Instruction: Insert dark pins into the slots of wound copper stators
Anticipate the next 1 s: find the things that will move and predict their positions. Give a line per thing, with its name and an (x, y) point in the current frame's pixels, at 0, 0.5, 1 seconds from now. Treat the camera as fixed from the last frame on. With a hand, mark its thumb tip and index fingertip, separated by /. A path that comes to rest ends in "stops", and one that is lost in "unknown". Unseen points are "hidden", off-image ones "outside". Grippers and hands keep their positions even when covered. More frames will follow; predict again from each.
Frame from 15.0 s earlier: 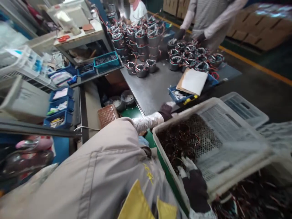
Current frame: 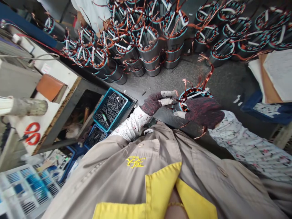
left hand: (176, 102)/(176, 95) (168, 90)/(168, 90) (171, 103)/(171, 101)

